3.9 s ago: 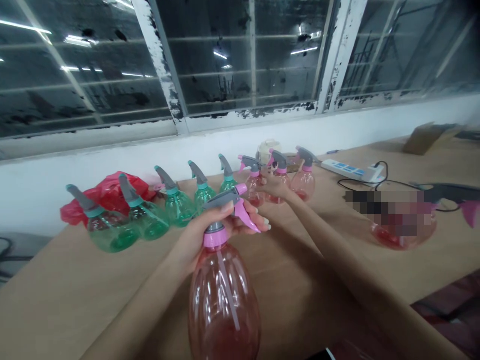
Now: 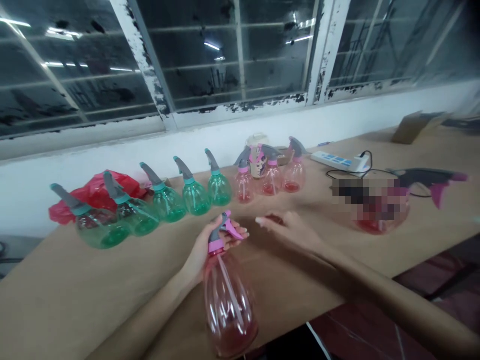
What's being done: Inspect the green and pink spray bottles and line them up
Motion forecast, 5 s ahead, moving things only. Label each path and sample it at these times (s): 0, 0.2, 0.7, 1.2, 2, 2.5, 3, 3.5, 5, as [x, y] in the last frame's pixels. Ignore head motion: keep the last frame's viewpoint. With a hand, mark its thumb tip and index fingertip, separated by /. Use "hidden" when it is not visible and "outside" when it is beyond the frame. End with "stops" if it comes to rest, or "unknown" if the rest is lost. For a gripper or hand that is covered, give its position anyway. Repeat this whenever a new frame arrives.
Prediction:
pink spray bottle: [228, 288] [252, 262] [307, 218] [313, 196] [320, 170] stops
left hand: [223, 217]/[236, 224] [255, 211]/[259, 211] [310, 234]/[287, 192] [266, 238]/[260, 226] [263, 239]/[261, 228] [247, 212]/[243, 204] [251, 185]/[235, 177] [249, 182]/[231, 179] [257, 191]/[246, 180]
right hand: [262, 221]/[261, 227] [261, 284]/[256, 237] [297, 237]/[304, 211] unknown

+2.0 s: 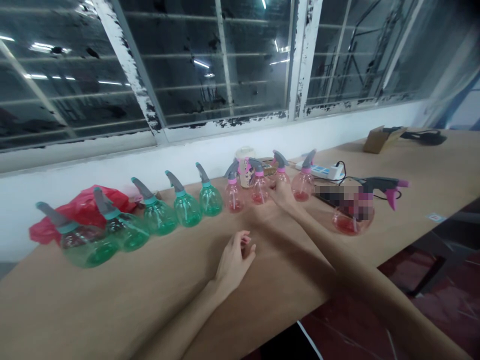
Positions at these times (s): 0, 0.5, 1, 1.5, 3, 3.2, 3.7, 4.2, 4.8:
left hand: [253, 247]/[251, 236] [238, 222]/[234, 214] [241, 195]/[226, 189] [239, 193]/[223, 190] [246, 201]/[236, 192] [247, 202]/[237, 192] [256, 215]/[251, 206] [258, 218]/[253, 209] [259, 217]/[254, 209]
right hand: [265, 187]/[267, 181] [251, 185]/[268, 177] [256, 189]/[260, 179] [245, 184]/[261, 179] [269, 190]/[281, 187] [271, 188]/[284, 180] [294, 188]/[309, 183] [295, 185]/[299, 181] [366, 228]/[383, 225]

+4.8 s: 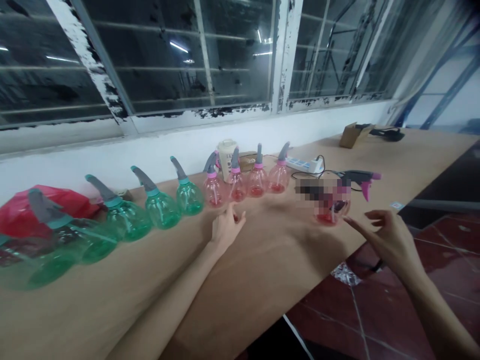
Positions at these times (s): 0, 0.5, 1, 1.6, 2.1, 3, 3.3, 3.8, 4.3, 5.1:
pink spray bottle: [332, 201] [306, 193] [196, 264] [170, 315] [172, 336] [170, 338] [168, 336] [170, 317] [164, 325] [165, 325]
left hand: [243, 215]/[237, 206] [242, 224]/[237, 215] [207, 238]/[206, 229] [172, 273]/[188, 242] [185, 262]/[199, 253] [180, 254]/[198, 255] [176, 254]/[181, 261] [166, 246]/[186, 247] [168, 246]/[181, 255] [167, 247]/[179, 252]
right hand: [343, 221]/[357, 217] [294, 201]/[306, 191] unknown

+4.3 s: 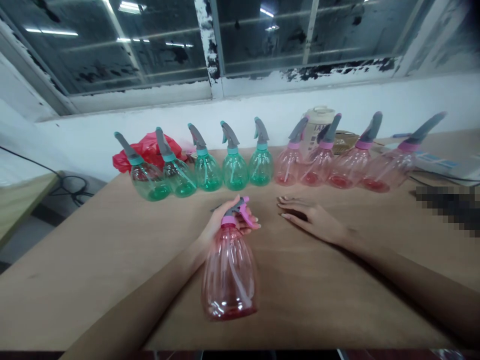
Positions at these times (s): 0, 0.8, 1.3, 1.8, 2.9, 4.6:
pink spray bottle: [229, 264] [229, 265] [230, 260] [226, 264] [230, 266] [430, 194]
left hand: [239, 198]/[249, 211] [237, 199]/[247, 208] [234, 196]/[252, 207] [237, 198]/[248, 210] [237, 199]/[241, 210] [245, 202]/[244, 198]
right hand: [286, 217]/[277, 207] [288, 217]/[278, 207] [288, 216]/[278, 207] [288, 217]/[277, 208] [288, 217]/[278, 209] [406, 213]/[433, 180]

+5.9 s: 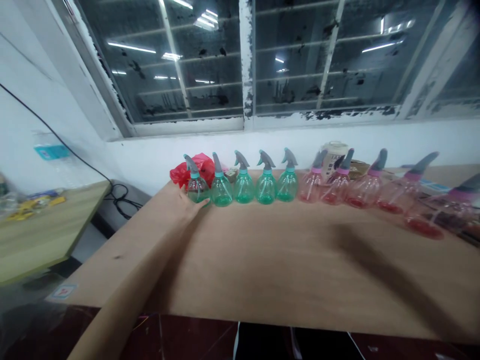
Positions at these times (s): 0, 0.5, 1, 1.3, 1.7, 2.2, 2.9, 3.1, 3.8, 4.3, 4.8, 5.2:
green spray bottle: hidden hidden [310, 240] [326, 234] [338, 246] [342, 267] [343, 257] [344, 258] [342, 251] [351, 254] [342, 250] [348, 251]

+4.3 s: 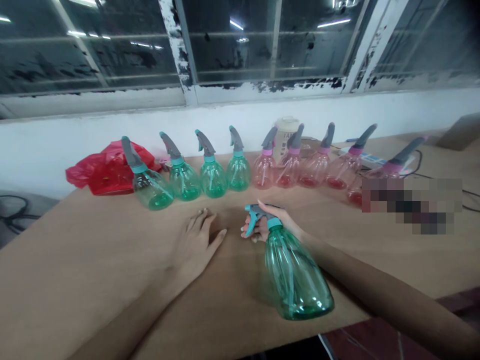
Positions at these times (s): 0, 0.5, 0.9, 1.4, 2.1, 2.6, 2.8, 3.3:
green spray bottle: [293, 266] [285, 258] [290, 262] [285, 253] [286, 257] [286, 256] [285, 256] [280, 259]
left hand: [223, 230]/[216, 217] [223, 230]/[216, 218] [223, 230]/[215, 218] [223, 229]/[215, 218] [224, 229]/[216, 219] [223, 230]/[216, 220] [223, 229]/[217, 220] [227, 232]/[225, 225]
right hand: [258, 202]/[249, 220] [262, 196]/[249, 211] [261, 203]/[256, 212] [265, 194]/[253, 208] [262, 202]/[261, 208] [262, 198]/[252, 209] stops

